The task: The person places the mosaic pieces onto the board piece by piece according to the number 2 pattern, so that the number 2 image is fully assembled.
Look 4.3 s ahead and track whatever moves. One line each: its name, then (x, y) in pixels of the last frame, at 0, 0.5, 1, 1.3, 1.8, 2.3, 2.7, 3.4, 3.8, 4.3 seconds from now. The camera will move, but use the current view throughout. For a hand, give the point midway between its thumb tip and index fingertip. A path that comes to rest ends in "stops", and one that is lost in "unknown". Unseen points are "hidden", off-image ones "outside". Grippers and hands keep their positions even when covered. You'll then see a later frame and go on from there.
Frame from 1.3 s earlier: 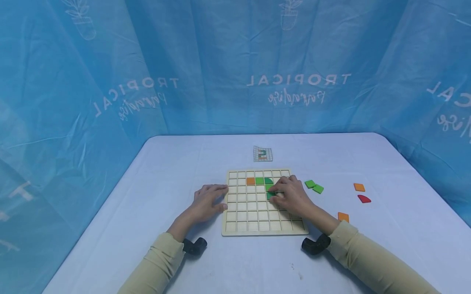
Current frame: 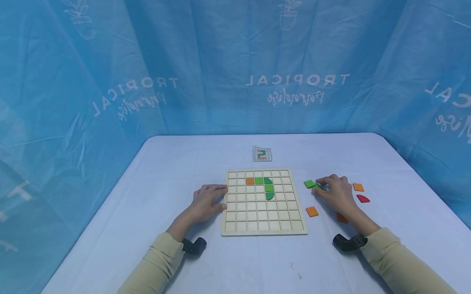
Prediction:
light green square tile: (318, 187) (317, 188) (321, 188) (314, 186) (288, 188) (269, 190) (261, 194) stops
right hand: (309, 185) (314, 188) (318, 189) (310, 187) (285, 188) (264, 190) (257, 194) (256, 195) (258, 193) (275, 189)

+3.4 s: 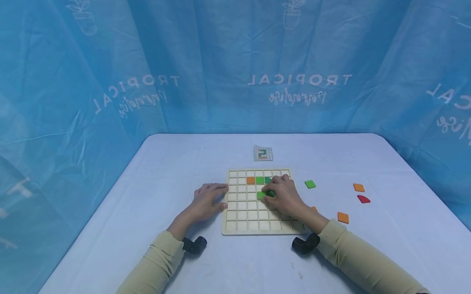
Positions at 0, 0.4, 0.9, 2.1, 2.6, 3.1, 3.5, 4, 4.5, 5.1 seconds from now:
red quarter-circle tile: (364, 199) (364, 199) (364, 199) (364, 199) (364, 198) (363, 198) (340, 192) (297, 190) (266, 193) (253, 194)
right hand: (257, 195) (259, 192) (276, 188) (352, 197) (361, 200) (359, 200) (337, 194) (293, 191) (262, 192) (248, 194)

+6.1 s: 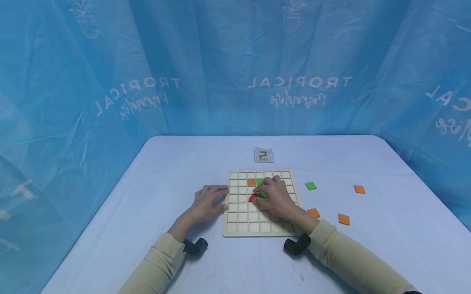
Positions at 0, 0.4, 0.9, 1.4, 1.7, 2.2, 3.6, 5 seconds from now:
light green square tile: (311, 185) (311, 185) (311, 185) (311, 185) (312, 187) (312, 189) (274, 196) (254, 206)
right hand: (249, 196) (264, 189) (293, 184) (303, 185) (306, 187) (308, 188) (268, 196) (248, 205)

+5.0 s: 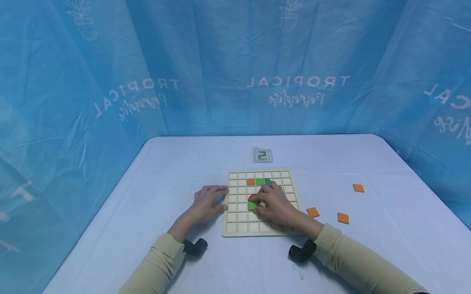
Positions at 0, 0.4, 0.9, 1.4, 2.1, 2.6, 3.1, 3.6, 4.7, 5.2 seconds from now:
orange square tile: (313, 212) (313, 212) (313, 212) (313, 212) (312, 213) (314, 213) (314, 213) (310, 210) (259, 211) (253, 215)
right hand: (247, 205) (247, 205) (258, 201) (283, 204) (304, 212) (309, 213) (310, 214) (305, 211) (255, 211) (249, 215)

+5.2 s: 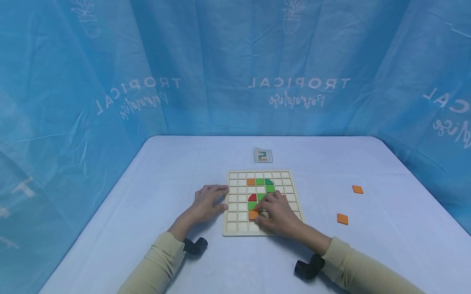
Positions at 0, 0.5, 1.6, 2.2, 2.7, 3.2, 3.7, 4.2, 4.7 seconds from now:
orange square tile: (342, 219) (342, 219) (342, 219) (342, 219) (342, 219) (343, 218) (343, 218) (329, 212) (296, 208)
right hand: (250, 215) (248, 215) (262, 211) (303, 208) (326, 214) (336, 219) (337, 219) (324, 212) (291, 209)

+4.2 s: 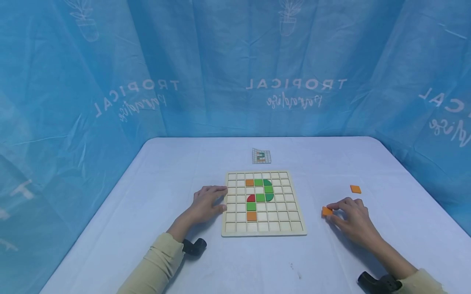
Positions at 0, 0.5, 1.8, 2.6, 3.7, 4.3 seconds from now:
orange square tile: (327, 212) (294, 208) (262, 216) stops
right hand: (322, 212) (289, 209) (257, 215) (273, 203) (344, 185) (349, 188)

